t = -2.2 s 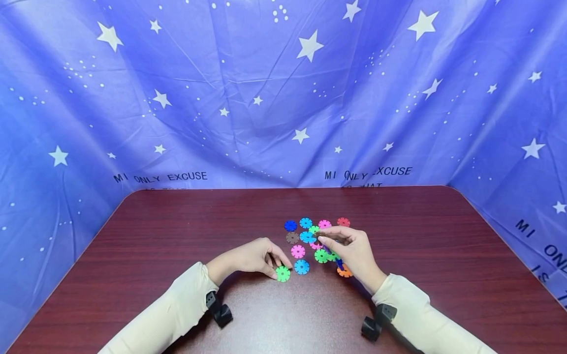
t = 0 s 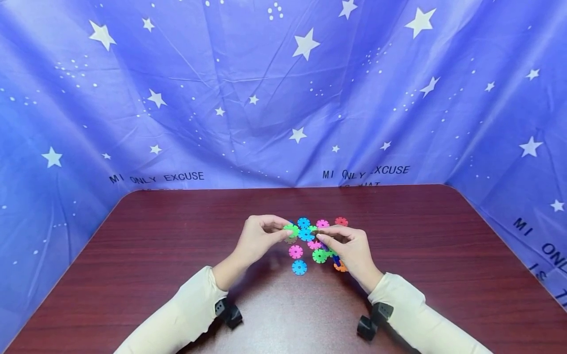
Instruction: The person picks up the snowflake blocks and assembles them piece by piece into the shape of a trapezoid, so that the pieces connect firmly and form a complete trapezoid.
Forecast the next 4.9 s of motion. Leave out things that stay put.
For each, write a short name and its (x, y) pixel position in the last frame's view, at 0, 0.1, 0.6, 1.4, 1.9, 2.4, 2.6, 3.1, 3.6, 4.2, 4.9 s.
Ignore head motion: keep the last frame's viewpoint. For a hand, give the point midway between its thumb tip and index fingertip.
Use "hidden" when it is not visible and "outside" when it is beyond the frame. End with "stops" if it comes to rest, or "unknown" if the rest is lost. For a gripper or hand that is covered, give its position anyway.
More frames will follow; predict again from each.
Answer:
chain of multicolored snowflake blocks: (329, 252) (329, 252) (330, 250) (332, 253) (333, 260) (339, 257) stops
light blue snowflake block: (306, 235) (306, 235) (310, 234) (308, 231) (314, 241) (323, 240) (323, 240) (324, 241) (325, 243) (332, 246) (332, 248)
light green snowflake block: (291, 231) (292, 231) (298, 231) (297, 227) (306, 232) (313, 232) stops
left hand: (295, 231) (298, 232) (302, 233) (302, 228) (308, 232) (291, 225) (288, 223) (292, 225) (289, 228) (285, 225) (297, 226)

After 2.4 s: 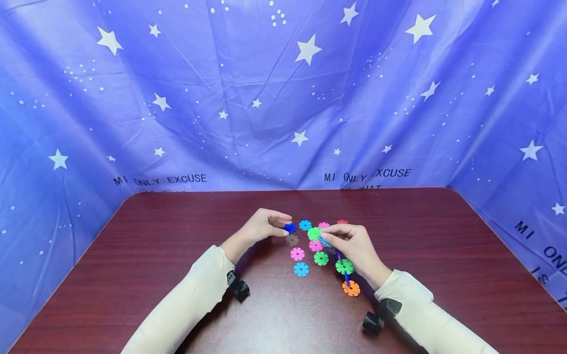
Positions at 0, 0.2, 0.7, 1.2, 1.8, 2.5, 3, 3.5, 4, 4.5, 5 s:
dark blue snowflake block: (290, 228) (290, 228) (290, 227) (285, 228) (282, 229) (296, 231) (301, 234) (303, 239) (303, 242) (306, 230) (310, 226)
left hand: (293, 227) (290, 225) (294, 227) (291, 230) (287, 227) (299, 228) (305, 230) (308, 234) (308, 236) (306, 227) (297, 232)

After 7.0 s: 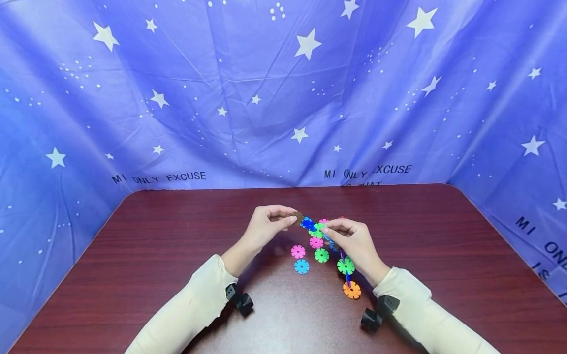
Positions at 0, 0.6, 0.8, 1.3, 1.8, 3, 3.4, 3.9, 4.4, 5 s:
chain of multicolored snowflake blocks: (342, 256) (342, 255) (343, 255) (343, 254) (342, 255) (334, 259) (341, 272) (347, 277) stops
light blue snowflake block: (332, 244) (332, 244) (333, 244) (333, 244) (333, 243) (327, 244) (334, 261) (342, 265) stops
light green snowflake block: (319, 229) (319, 230) (319, 230) (320, 230) (320, 230) (318, 233) (327, 250) (335, 252) (338, 254) (340, 254)
dark blue snowflake block: (308, 225) (308, 225) (308, 226) (309, 225) (310, 226) (310, 224) (319, 239) (329, 241) (332, 242) (334, 244)
brown snowflake block: (298, 217) (300, 217) (299, 217) (299, 218) (302, 218) (304, 217) (313, 229) (322, 231) (326, 233) (330, 232)
left hand: (300, 217) (301, 215) (302, 215) (302, 216) (304, 217) (304, 214) (312, 225) (303, 249) (300, 255) (296, 253)

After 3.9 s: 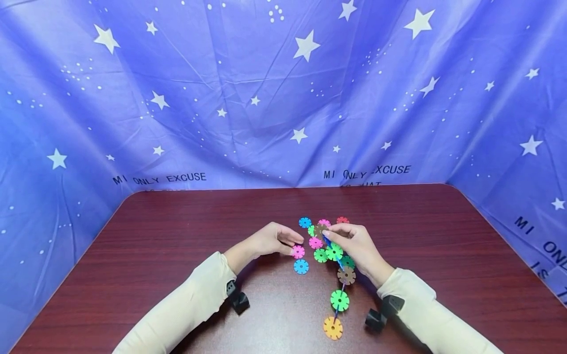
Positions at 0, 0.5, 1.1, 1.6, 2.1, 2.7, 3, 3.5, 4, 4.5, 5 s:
chain of multicolored snowflake blocks: (346, 276) (349, 279) (349, 279) (332, 286) (311, 294) (304, 299) (303, 298) (300, 297) (300, 292) (301, 292) (307, 297)
light blue snowflake block: (341, 265) (344, 267) (344, 265) (332, 272) (316, 284) (311, 291) (311, 291) (308, 291) (308, 288) (310, 285) (315, 290)
light green snowflake block: (334, 252) (337, 254) (339, 254) (330, 259) (319, 272) (316, 280) (315, 281) (313, 283) (314, 280) (315, 278) (323, 280)
dark blue snowflake block: (328, 241) (331, 242) (334, 244) (331, 247) (325, 263) (325, 274) (325, 275) (325, 277) (326, 276) (328, 274) (332, 275)
brown snowflake block: (322, 231) (326, 234) (329, 232) (329, 236) (328, 249) (328, 261) (329, 262) (330, 265) (332, 263) (334, 262) (340, 261)
pink snowflake block: (298, 252) (296, 253) (289, 248) (299, 245) (304, 252) (313, 266) (314, 267) (318, 269) (320, 268) (323, 266) (327, 266)
left hand: (302, 249) (299, 255) (296, 253) (304, 243) (308, 251) (317, 264) (319, 266) (322, 267) (325, 265) (311, 259) (307, 266)
right hand: (329, 234) (333, 234) (336, 231) (335, 235) (337, 252) (337, 262) (338, 264) (338, 267) (340, 268) (340, 263) (344, 264)

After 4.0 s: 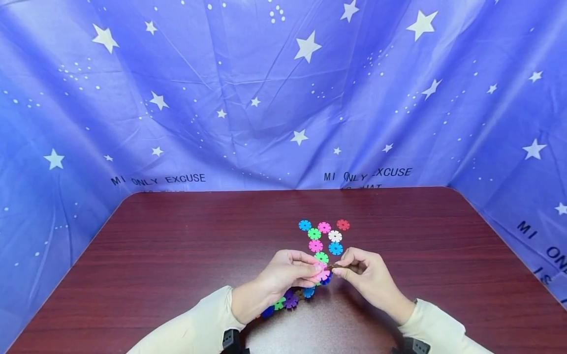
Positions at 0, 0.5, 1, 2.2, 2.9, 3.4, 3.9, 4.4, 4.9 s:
chain of multicolored snowflake blocks: (299, 296) (301, 297) (307, 301) (310, 301) (306, 298) (307, 298) (307, 298) (306, 300) (307, 304)
light green snowflake block: (314, 284) (315, 282) (323, 284) (326, 283) (323, 282) stops
brown snowflake block: (332, 267) (334, 266) (341, 265) (343, 263) (341, 263) stops
pink snowflake block: (321, 272) (323, 270) (327, 270) (331, 267) (328, 267) stops
light blue snowflake block: (301, 270) (301, 270) (301, 270) (293, 264) (312, 269) stops
left hand: (326, 269) (311, 263) (307, 269) (300, 266) (317, 271) stops

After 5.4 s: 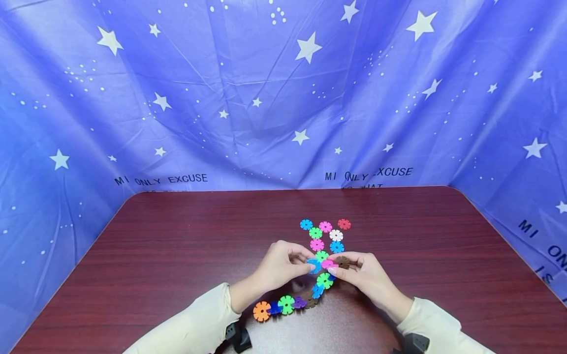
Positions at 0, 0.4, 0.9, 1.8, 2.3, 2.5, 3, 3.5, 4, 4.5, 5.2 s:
chain of multicolored snowflake blocks: (310, 299) (309, 298) (308, 302) (321, 314) (324, 312) (324, 311) (320, 293) (318, 281) stops
light blue snowflake block: (318, 291) (317, 289) (317, 294) (332, 307) (333, 303) (333, 302) (330, 289) (327, 278) stops
light green snowflake block: (325, 281) (324, 280) (324, 283) (341, 299) (342, 293) (341, 292) (339, 282) (337, 272) stops
dark blue snowflake block: hidden hidden hidden (352, 292) (351, 286) (351, 286) (349, 279) (347, 271) (345, 272) (345, 275) (345, 277)
light blue snowflake block: (315, 266) (316, 265) (317, 267) (335, 279) (335, 275) (335, 274) (334, 265) (332, 257) (331, 257) (330, 258) (329, 263)
light green snowflake block: (322, 256) (322, 256) (322, 256) (322, 256) (323, 259) (321, 263) (308, 261) (311, 250) (317, 256) (318, 260) (319, 262)
left hand: (320, 267) (322, 265) (322, 268) (318, 261) (328, 260) (326, 265) (310, 261) (315, 248) (320, 254) (322, 258) (322, 260)
right hand: (333, 265) (331, 265) (329, 268) (342, 277) (341, 273) (341, 272) (342, 263) (342, 255) (339, 255) (336, 261) (335, 264)

